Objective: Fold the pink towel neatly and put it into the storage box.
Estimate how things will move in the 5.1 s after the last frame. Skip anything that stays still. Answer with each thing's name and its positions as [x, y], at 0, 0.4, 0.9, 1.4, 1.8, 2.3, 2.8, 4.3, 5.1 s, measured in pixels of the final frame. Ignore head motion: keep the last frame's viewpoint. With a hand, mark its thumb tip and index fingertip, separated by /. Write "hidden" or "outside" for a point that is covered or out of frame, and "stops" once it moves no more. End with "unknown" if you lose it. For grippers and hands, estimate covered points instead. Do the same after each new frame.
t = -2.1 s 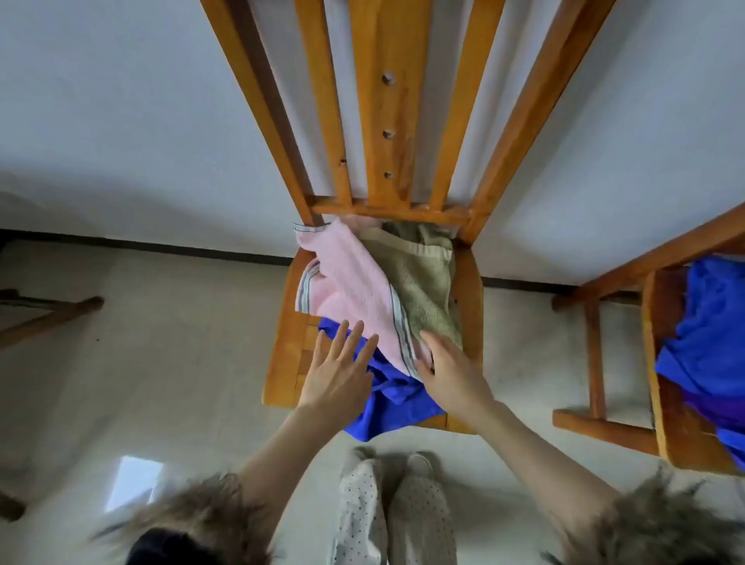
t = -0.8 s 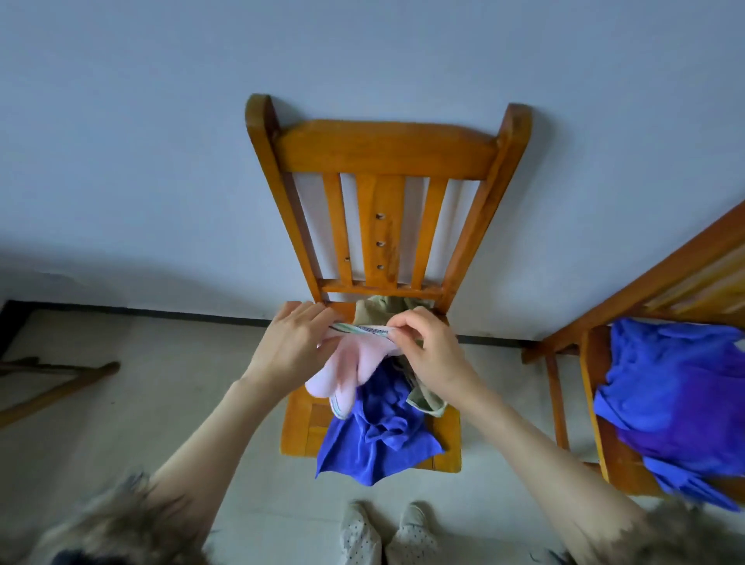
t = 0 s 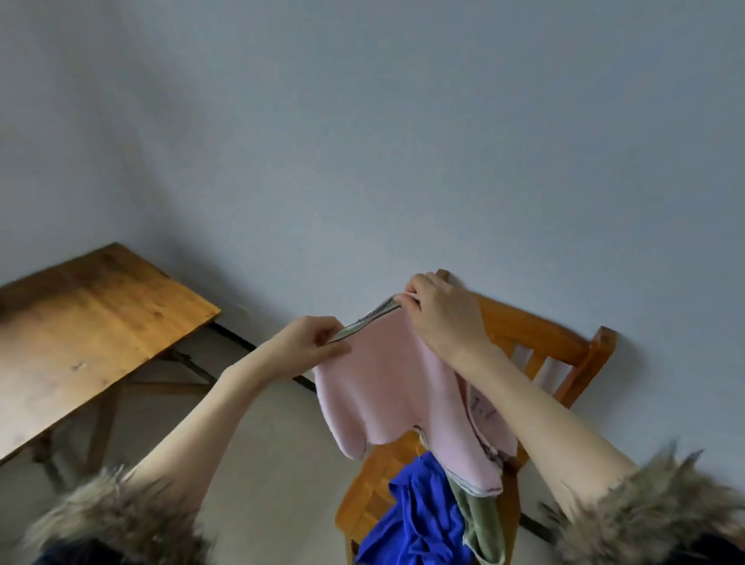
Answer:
pink towel with striped edges: [402, 379] [182, 377] outside outside [39, 331] [60, 340] [65, 347] [38, 348] [53, 351]
left hand: [353, 346]/[346, 350] [112, 339]/[109, 346] outside outside outside outside outside outside [27, 354]/[25, 349]
right hand: [395, 287]/[409, 292] [232, 272]/[227, 277] [51, 283]/[53, 290] [62, 272]/[67, 274] [84, 267]/[94, 272] [84, 288]/[89, 284] [17, 364]/[31, 352] outside [89, 309]/[95, 305]

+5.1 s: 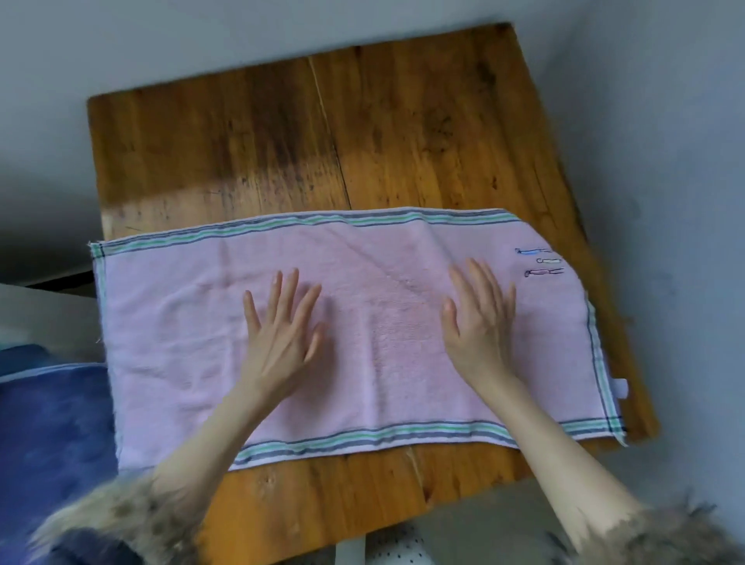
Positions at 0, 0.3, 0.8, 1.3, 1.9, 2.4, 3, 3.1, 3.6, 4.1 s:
pink towel with striped edges: [355, 332] [352, 333] [358, 327] [358, 327] [370, 324] [380, 323] [423, 308] [440, 314] [469, 329] [334, 379]
left hand: [318, 323]/[314, 290] [431, 309]/[429, 274] [432, 309]/[427, 273] [434, 308]/[430, 272] [508, 350]/[505, 306] [533, 281]/[554, 256] [576, 241]/[583, 234] [576, 211]/[578, 202] [506, 154]/[511, 154] [208, 246]/[226, 239]
right hand: [448, 297]/[452, 270] [547, 268]/[573, 266] [567, 230]/[573, 226] [553, 218]/[590, 196] [529, 338]/[536, 303] [609, 338]/[627, 329] [710, 294]/[693, 287] [744, 276]/[724, 269] [655, 280]/[669, 281] [347, 414]/[360, 415]

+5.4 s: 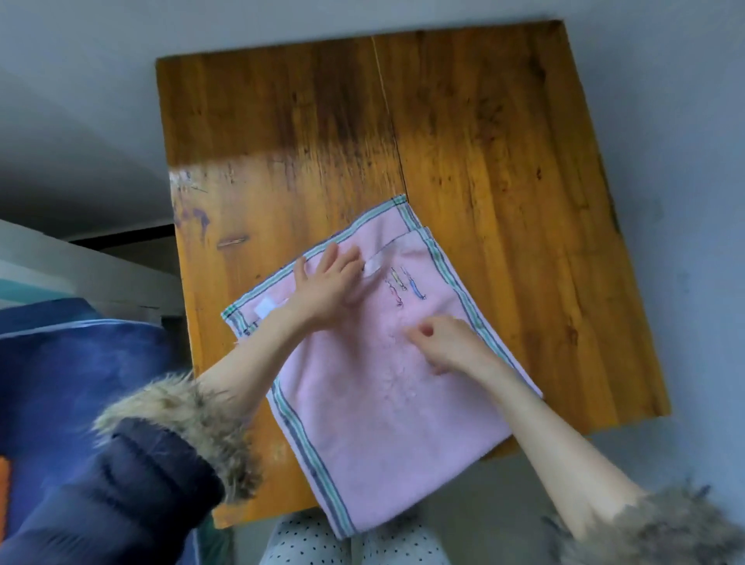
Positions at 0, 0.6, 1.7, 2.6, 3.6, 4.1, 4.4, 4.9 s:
pink towel with striped edges: [382, 373] [391, 367] [382, 362] [379, 371] hidden [298, 289] [303, 213] [333, 224]
left hand: [337, 301]/[358, 260] [283, 316]/[273, 325] [242, 297]/[235, 305] [198, 290]/[201, 296] unknown
right hand: [406, 327]/[418, 345] [409, 246]/[415, 242] [403, 201]/[406, 200] [469, 200]/[471, 198] unknown

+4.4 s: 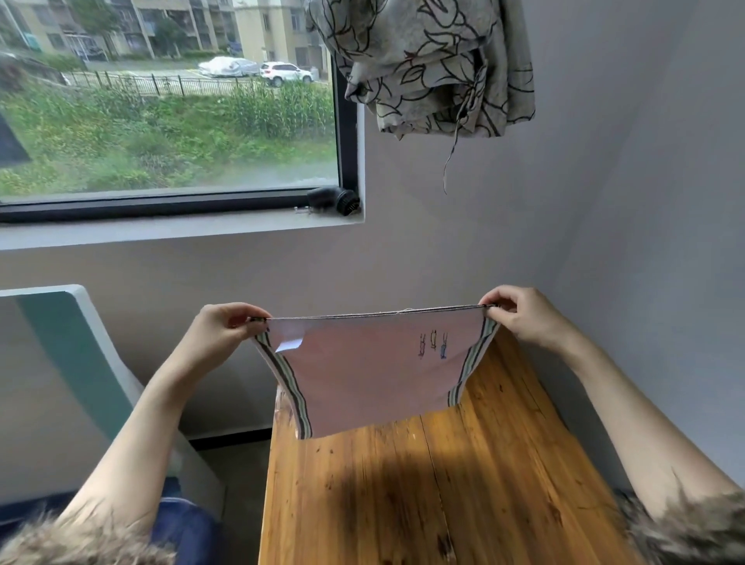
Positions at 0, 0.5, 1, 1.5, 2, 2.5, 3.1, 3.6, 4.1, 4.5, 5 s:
pink towel with striped edges: [375, 368] [376, 384] [377, 353] [385, 487] [383, 476] [380, 456] [380, 461] [379, 463] [379, 463] [379, 463] [370, 451]
left hand: [264, 326]/[271, 320] [280, 325]/[287, 320] [286, 366]/[292, 360] outside [300, 488]/[304, 487] [305, 422]/[309, 419] [301, 432]/[296, 422] [345, 464]/[338, 440] [336, 462]/[331, 440] [304, 477]/[289, 479] [295, 448]/[293, 456]
right hand: [482, 308]/[475, 306] [463, 306]/[459, 306] [472, 337]/[465, 335] [490, 537]/[483, 533] [465, 460]/[464, 459] [444, 409]/[443, 409] [439, 410]/[447, 398] [421, 448]/[425, 426] [408, 453]/[414, 427] [380, 473]/[383, 444] [369, 458]/[376, 433]

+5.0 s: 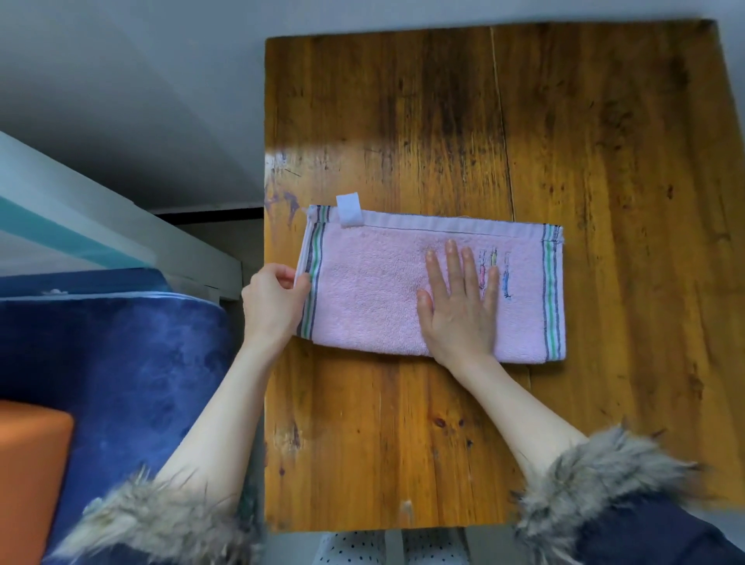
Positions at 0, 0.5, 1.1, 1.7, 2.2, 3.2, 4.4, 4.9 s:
pink towel with striped edges: [431, 287] [433, 289] [433, 288] [514, 284] [509, 290] [499, 287] stops
left hand: [303, 268]/[301, 277] [313, 301]/[297, 298] [320, 290]/[317, 272] [543, 285]/[544, 258] [484, 314]/[480, 282] [519, 332]/[512, 294] [505, 277]/[494, 234] [502, 310]/[496, 269]
right hand: [423, 290]/[436, 251] [424, 291]/[435, 252] [423, 294]/[437, 254] [604, 306]/[575, 301] [562, 252]/[549, 252] [554, 317]/[556, 307] [526, 269]/[531, 230] [529, 308]/[528, 269]

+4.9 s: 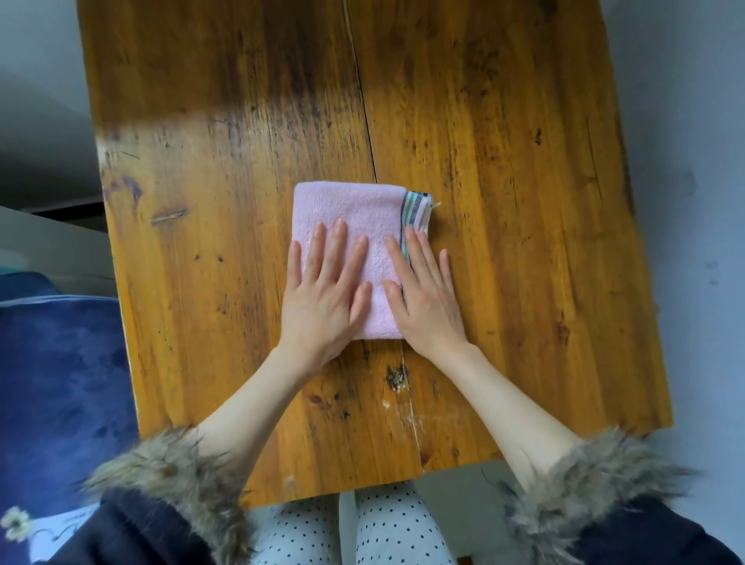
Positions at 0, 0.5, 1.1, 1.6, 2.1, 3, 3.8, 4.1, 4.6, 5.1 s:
pink towel with striped edges: [361, 261] [361, 260] [366, 266] [339, 332] [49, 544] outside outside outside outside outside
left hand: [364, 282]/[358, 239] [303, 261]/[283, 241] [316, 256]/[314, 261] [278, 334]/[285, 334] outside/[9, 527] outside outside outside outside outside
right hand: [389, 277]/[390, 235] [420, 248]/[418, 259] [406, 255]/[405, 249] [377, 297]/[374, 295] [69, 477]/[89, 446] outside outside outside outside outside

